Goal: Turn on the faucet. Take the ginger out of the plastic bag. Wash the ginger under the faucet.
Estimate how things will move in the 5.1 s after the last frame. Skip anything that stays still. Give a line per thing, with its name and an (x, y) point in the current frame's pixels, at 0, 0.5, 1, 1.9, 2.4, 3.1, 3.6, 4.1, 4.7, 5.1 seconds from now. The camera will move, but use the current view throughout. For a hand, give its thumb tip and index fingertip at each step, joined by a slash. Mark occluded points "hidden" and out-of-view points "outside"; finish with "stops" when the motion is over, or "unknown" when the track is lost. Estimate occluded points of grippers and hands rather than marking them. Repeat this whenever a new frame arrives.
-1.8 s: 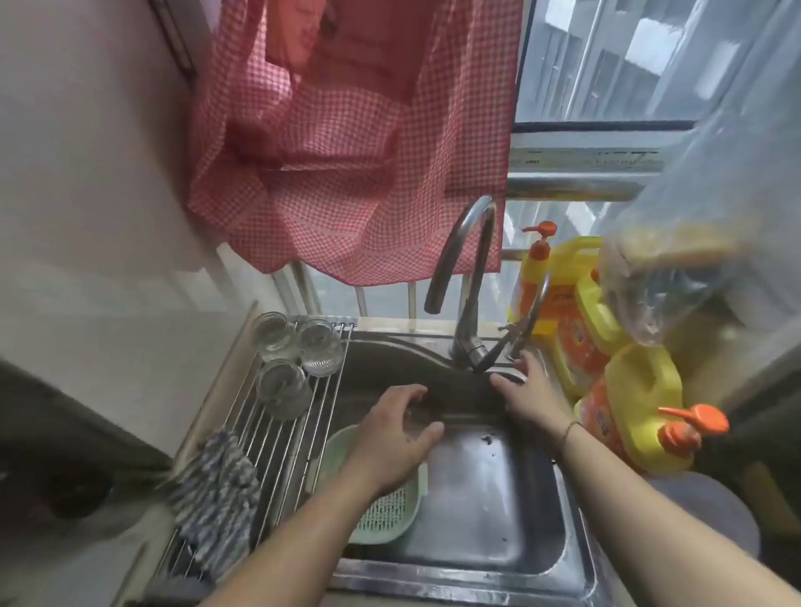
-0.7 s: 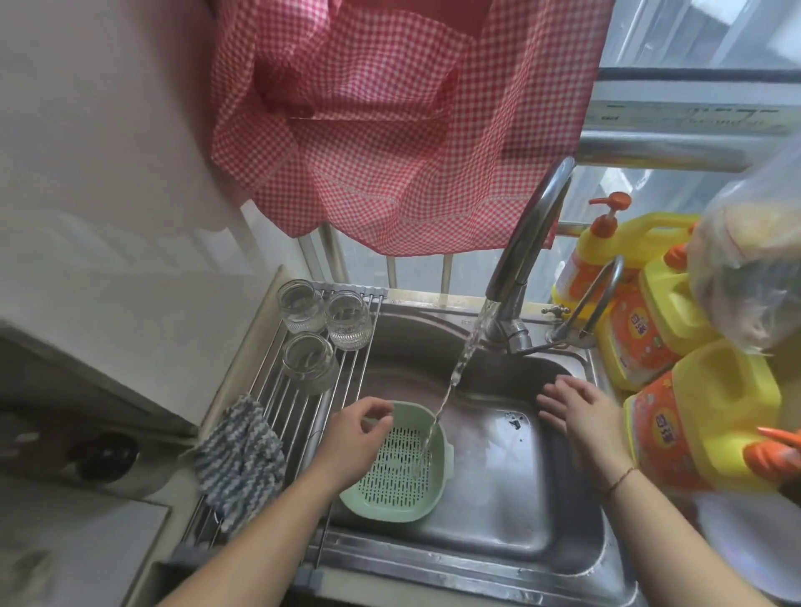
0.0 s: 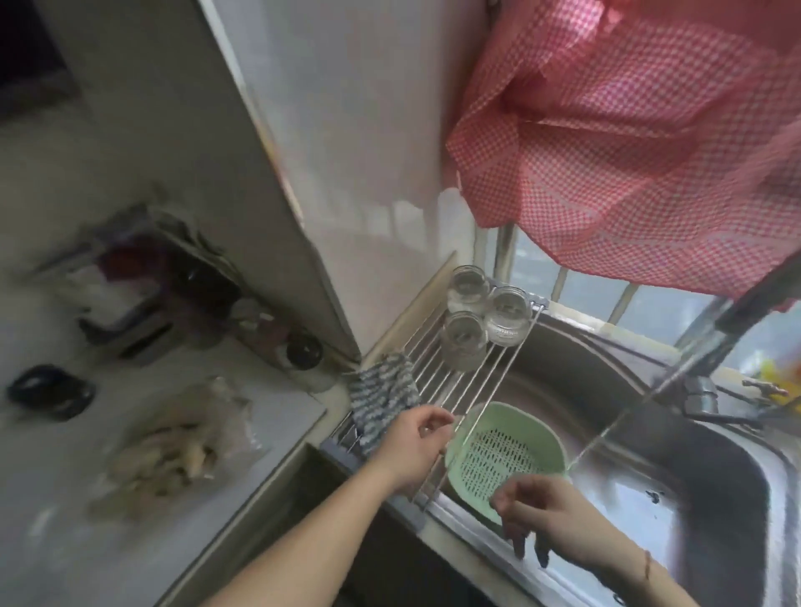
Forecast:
clear plastic ginger bag: (175, 451) (175, 451) (198, 439) (201, 442) (201, 442) hidden hidden hidden hidden hidden
long branched ginger root: hidden hidden (154, 452) (157, 441) (549, 450) (590, 456) (590, 435) (583, 455) (581, 449) (576, 448)
left hand: (454, 429)/(458, 422) (124, 503)/(113, 517) (156, 488)/(163, 473) (130, 435)/(153, 393) (561, 452)/(555, 418) (608, 449)/(605, 441) (611, 437)/(594, 419) (569, 404)/(578, 428) (590, 431)/(593, 443) (600, 438)/(585, 435)
right hand: (504, 511)/(501, 519) (114, 483)/(104, 493) (154, 476)/(136, 478) (159, 460)/(183, 457) (543, 476)/(539, 496) (582, 467)/(588, 481) (602, 514)/(608, 488) (575, 465)/(579, 487) (575, 462)/(576, 466) (570, 457)/(575, 455)

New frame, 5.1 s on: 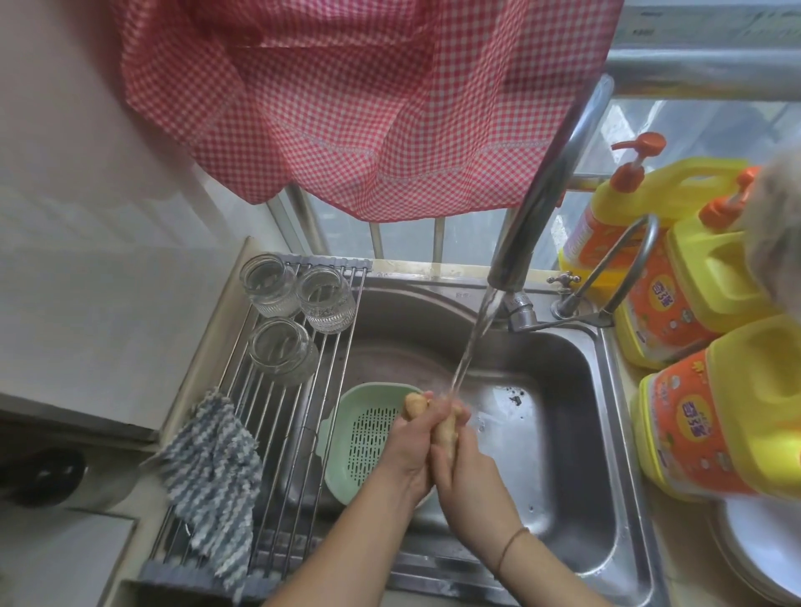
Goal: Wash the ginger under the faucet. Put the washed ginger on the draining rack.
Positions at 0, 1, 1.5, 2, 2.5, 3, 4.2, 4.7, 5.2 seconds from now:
long branched ginger root: (438, 421) (458, 433) (448, 417) (454, 440) (442, 428) (453, 422) (418, 413) (418, 457) (390, 474)
left hand: (456, 400)/(443, 401) (459, 403)/(478, 418) (423, 393)/(421, 408) (426, 382)/(443, 411) (414, 381)/(431, 392) (417, 361)/(442, 383) (385, 405)/(398, 402) (375, 430)/(376, 421) (363, 460)/(355, 451)
right hand: (433, 438)/(440, 427) (485, 418)/(488, 395) (453, 400)/(471, 413) (443, 457)/(457, 428) (439, 457)/(435, 408) (455, 449)/(455, 410) (458, 373)/(456, 389) (437, 454)/(441, 445) (409, 511)/(411, 470)

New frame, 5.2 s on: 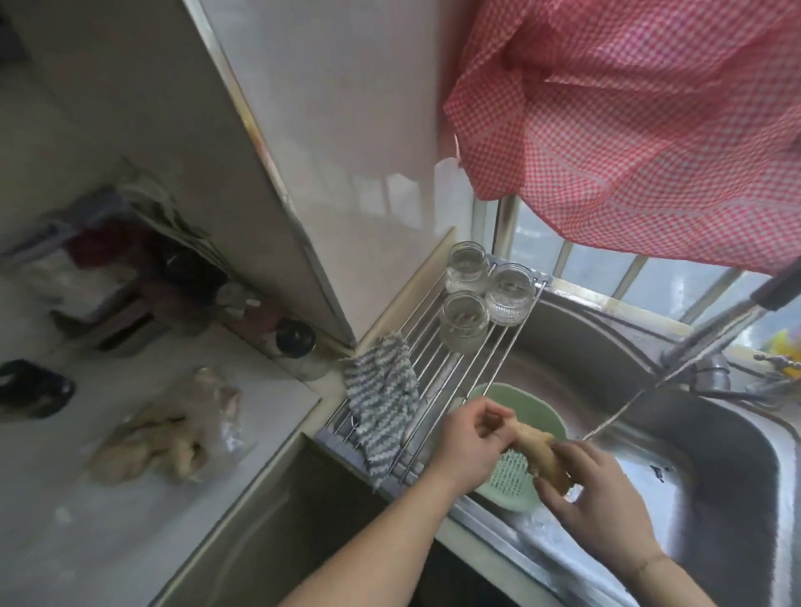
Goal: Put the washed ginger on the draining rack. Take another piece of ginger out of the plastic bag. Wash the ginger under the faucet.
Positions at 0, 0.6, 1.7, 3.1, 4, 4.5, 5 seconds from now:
clear plastic ginger bag: (169, 438) (169, 438) (209, 430) (193, 424) stops
long branched ginger root: (538, 451) (452, 392) (442, 384) stops
broad knobby ginger root: hidden hidden (156, 441) (234, 428) (623, 412) (635, 443) (610, 450)
gray and white striped cloth: (382, 400) (378, 377) (372, 388) stops
left hand: (514, 429)/(513, 418) (411, 419)/(415, 386) (148, 465)/(152, 449) (201, 414)/(219, 408) (621, 419)/(614, 384) (610, 389)/(617, 417) (576, 408)/(593, 429)
right hand: (536, 496)/(548, 463) (442, 407)/(459, 390) (163, 455)/(166, 456) (232, 447)/(250, 418) (626, 423)/(627, 419) (638, 433)/(630, 446) (603, 441)/(607, 448)

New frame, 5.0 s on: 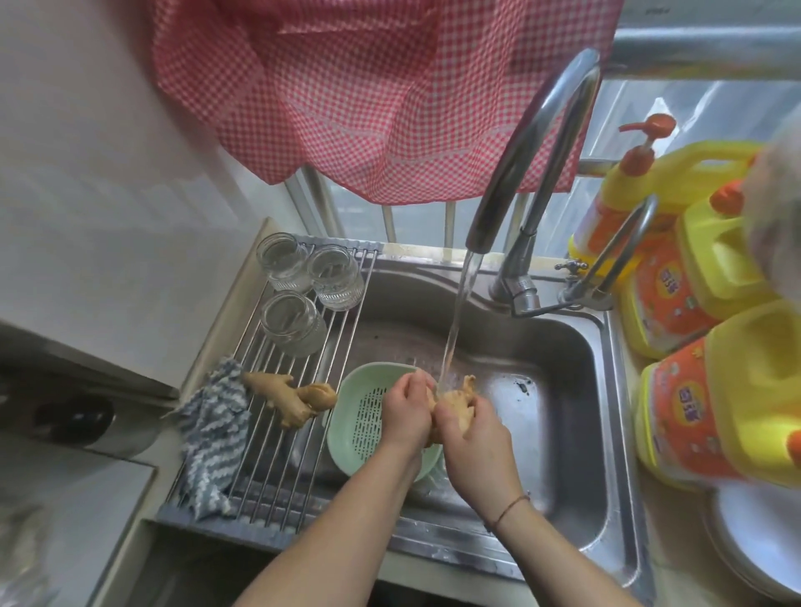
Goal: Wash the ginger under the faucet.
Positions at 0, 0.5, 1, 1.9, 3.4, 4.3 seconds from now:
broad knobby ginger root: (453, 404) (455, 419) (443, 408) (447, 418) (450, 388) (449, 392)
left hand: (420, 374)/(436, 389) (453, 384)/(460, 401) (433, 362)/(445, 384) (435, 388)/(446, 383) (441, 384)/(434, 375) (443, 385)/(457, 389)
right hand: (441, 402)/(451, 403) (440, 419)/(441, 393) (431, 412)/(442, 370) (450, 410)/(456, 405) (481, 367)/(477, 382) (454, 398)/(465, 389)

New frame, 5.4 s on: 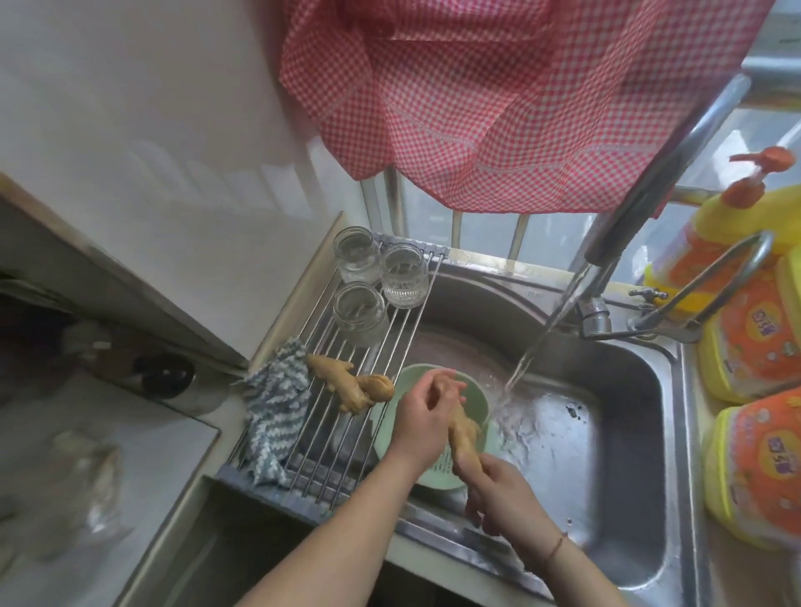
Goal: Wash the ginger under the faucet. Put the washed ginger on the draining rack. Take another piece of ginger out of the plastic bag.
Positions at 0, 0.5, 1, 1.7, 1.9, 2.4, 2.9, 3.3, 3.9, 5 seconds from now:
clear plastic ginger bag: (60, 494) (60, 494) (60, 494) (60, 494) (60, 494) (95, 503) (120, 494) (105, 494) (83, 492) (83, 492)
broad knobby ginger root: (461, 429) (362, 377) (353, 365) stops
small stubby ginger piece: hidden hidden hidden hidden hidden hidden hidden outside (178, 441) (523, 406)
left hand: (453, 385)/(462, 380) (331, 357)/(333, 349) (319, 352)/(319, 326) (110, 440)/(133, 435) outside outside outside outside (131, 435)/(171, 410) (512, 376)/(522, 385)
right hand: (452, 449)/(460, 486) (354, 418)/(380, 390) (349, 384)/(374, 367) (160, 432)/(151, 421) outside outside (2, 559)/(8, 559) outside (175, 472)/(185, 435) (506, 417)/(511, 390)

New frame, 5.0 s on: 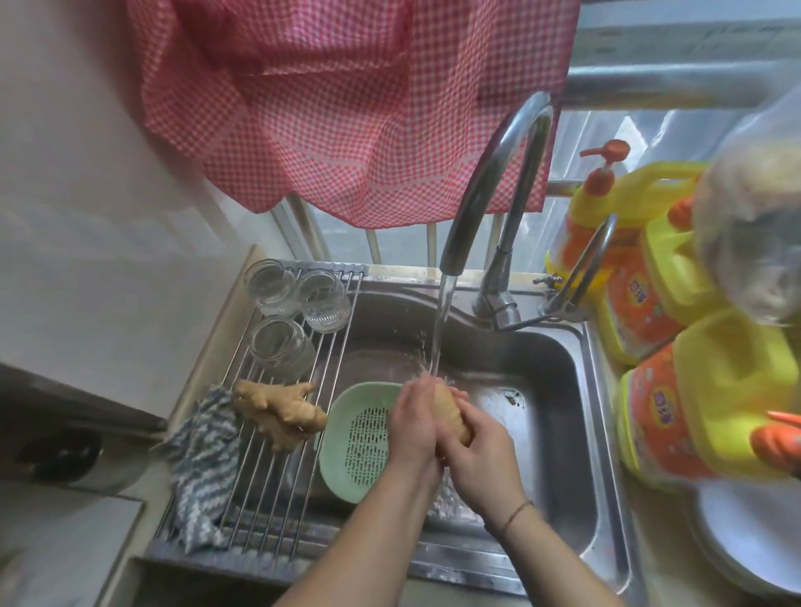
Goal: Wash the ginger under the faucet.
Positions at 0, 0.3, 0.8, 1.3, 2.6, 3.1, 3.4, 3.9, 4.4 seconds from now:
small stubby ginger piece: (447, 409) (441, 407) (425, 412) (438, 398) hidden (424, 431) (424, 430) (366, 427) (255, 461)
left hand: (434, 382)/(443, 389) (434, 376)/(458, 390) (415, 370)/(430, 378) (430, 381)/(439, 385) (426, 399)/(436, 399) (391, 391)/(438, 402) (414, 409)/(427, 409) (361, 420)/(350, 393) (248, 468)/(244, 434)
right hand: (431, 424)/(433, 396) (437, 431)/(437, 391) (449, 419)/(451, 409) (425, 383)/(410, 414) (433, 392)/(429, 415) (421, 449)/(423, 413) (426, 448)/(431, 420) (362, 459)/(379, 424) (250, 483)/(271, 454)

